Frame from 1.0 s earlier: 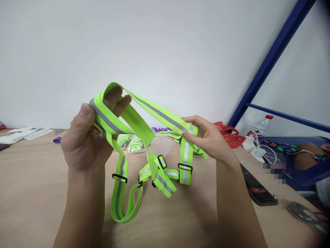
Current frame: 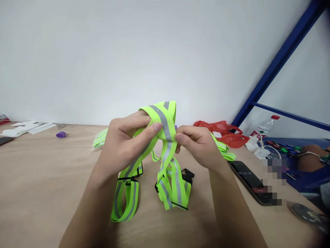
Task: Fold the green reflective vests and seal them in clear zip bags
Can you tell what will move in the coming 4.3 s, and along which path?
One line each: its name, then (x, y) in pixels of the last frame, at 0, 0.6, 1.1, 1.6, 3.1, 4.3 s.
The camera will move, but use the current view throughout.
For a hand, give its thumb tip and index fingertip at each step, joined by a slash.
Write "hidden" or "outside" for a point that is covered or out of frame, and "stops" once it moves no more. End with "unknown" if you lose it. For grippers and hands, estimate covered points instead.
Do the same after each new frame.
green reflective strap vest with black buckle: (162, 141) (182, 150) (212, 140) (235, 120) (192, 137) (217, 167)
left hand: (162, 124)/(158, 141) (177, 141)/(175, 148) (161, 137)/(158, 141) (181, 135)/(179, 135) unknown
right hand: (171, 133)/(174, 145) (185, 123)/(188, 136) (244, 73)/(238, 89) unknown

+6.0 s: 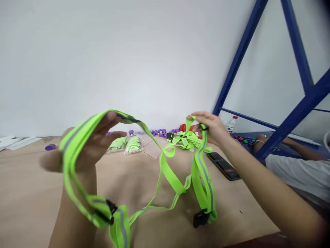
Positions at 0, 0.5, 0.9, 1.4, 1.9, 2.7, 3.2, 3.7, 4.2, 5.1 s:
green reflective strap vest with black buckle: (165, 165) (162, 171) (162, 171) (163, 172) (161, 170) (162, 172) (160, 173) (158, 173) (157, 171) (158, 175)
left hand: (47, 147)/(88, 132) (132, 144)/(133, 151) (127, 164)/(131, 163) (133, 188)/(138, 178) (108, 192)/(109, 177) (50, 208)/(52, 201) (60, 217)/(63, 204) (122, 195)/(125, 188) (163, 183)/(159, 177) (166, 204)/(167, 194)
right hand: (193, 119)/(192, 116) (170, 145)/(167, 138) (196, 173)/(193, 173) (203, 221)/(186, 196) (209, 178)/(203, 165) (232, 165)/(229, 157) (223, 176)/(217, 169) (185, 183)/(181, 171) (183, 197)/(180, 169) (206, 202)/(200, 195)

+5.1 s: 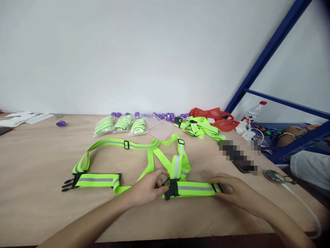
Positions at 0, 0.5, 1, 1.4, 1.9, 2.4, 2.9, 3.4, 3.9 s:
green reflective strap vest with black buckle: (161, 159) (162, 161) (167, 162) (171, 166) (168, 164) (157, 173) (158, 169) (157, 166) (158, 170)
left hand: (168, 188)/(169, 179) (178, 225)/(190, 208) (179, 228)/(193, 215) (183, 230)/(196, 224) (181, 228)/(192, 223) (181, 235)/(194, 224) (181, 228)/(194, 224) (183, 230)/(196, 226) (132, 164)/(129, 157)
right hand: (212, 192)/(205, 184) (189, 147)/(188, 147) unknown

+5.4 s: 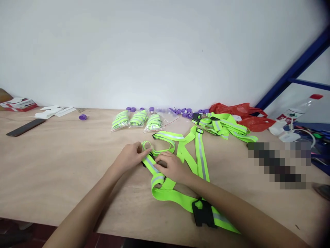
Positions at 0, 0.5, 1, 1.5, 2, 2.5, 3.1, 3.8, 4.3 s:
green reflective strap vest with black buckle: (183, 162) (182, 161) (175, 172) (177, 172) (178, 176) (178, 176) (177, 170) (176, 168) (177, 167)
left hand: (151, 149)/(142, 153) (149, 156)/(151, 151) (158, 154)/(155, 162) (145, 175)/(153, 161) (126, 175)/(137, 166) (129, 182)/(134, 165) (148, 197)/(152, 183) (147, 194)/(150, 188) (146, 195)/(151, 188)
right hand: (156, 163)/(155, 166) (155, 163)/(154, 158) (168, 145)/(168, 149) (168, 146)/(171, 143) (166, 152)/(165, 163) (167, 152)/(168, 162) (153, 143)/(154, 138) (168, 122)/(160, 120) (179, 132)/(175, 130)

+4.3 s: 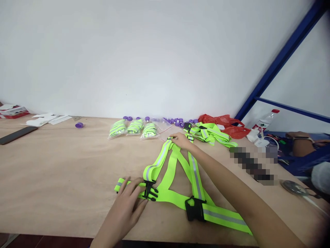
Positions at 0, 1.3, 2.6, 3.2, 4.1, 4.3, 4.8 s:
green reflective strap vest with black buckle: (171, 171) (172, 169) (172, 168) (174, 165) (175, 162) stops
left hand: (143, 198)/(148, 191) (147, 196)/(153, 186) (146, 191)/(151, 179) (154, 191)/(158, 176) (160, 166)/(158, 161) (165, 162)/(162, 157) (171, 178)/(164, 170)
right hand: (172, 140)/(169, 137) (171, 128)/(168, 124) (173, 134)/(171, 130) (202, 224)/(195, 197) (200, 194)/(193, 182) (198, 177)/(192, 168) (191, 173)/(188, 164)

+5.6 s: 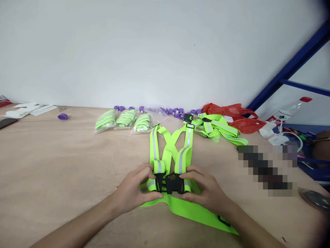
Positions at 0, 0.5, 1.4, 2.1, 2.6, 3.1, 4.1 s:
green reflective strap vest with black buckle: (168, 167) (169, 167) (167, 174) (170, 186) (170, 192) (172, 197) (168, 184)
left hand: (162, 195)/(154, 184) (165, 196)/(155, 185) (113, 204)/(121, 186) (98, 220)/(112, 200) (101, 234)/(117, 219) outside (167, 236)/(184, 213)
right hand: (182, 194)/(180, 178) (178, 196)/(178, 179) (232, 226)/(223, 203) (253, 235)/(231, 215) outside/(236, 236) (222, 174)/(215, 160) (187, 131)/(184, 127)

